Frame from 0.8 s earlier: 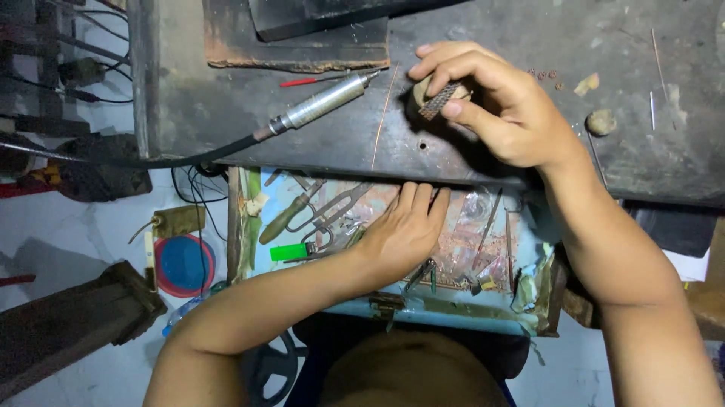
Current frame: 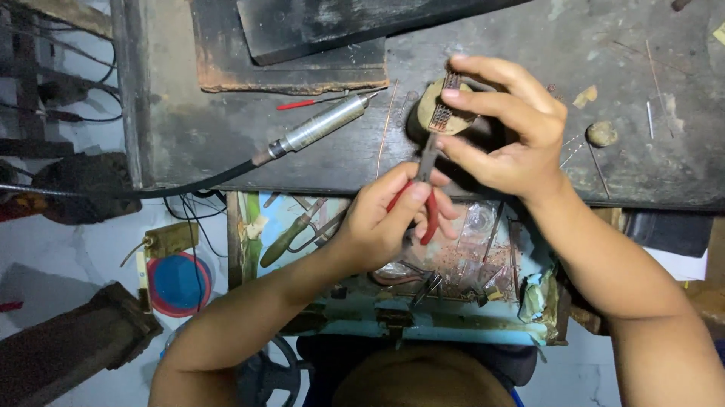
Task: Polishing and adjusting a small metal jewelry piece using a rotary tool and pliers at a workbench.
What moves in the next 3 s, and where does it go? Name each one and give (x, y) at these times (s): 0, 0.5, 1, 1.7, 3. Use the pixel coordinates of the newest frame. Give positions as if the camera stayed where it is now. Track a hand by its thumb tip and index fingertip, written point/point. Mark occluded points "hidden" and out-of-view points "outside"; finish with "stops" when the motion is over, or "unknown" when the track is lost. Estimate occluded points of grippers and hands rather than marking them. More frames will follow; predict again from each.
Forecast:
red-handled pliers: (423, 187) (429, 183) (427, 175) stops
left hand: (424, 186)/(444, 185) (427, 180)/(447, 182) (426, 171)/(445, 174) stops

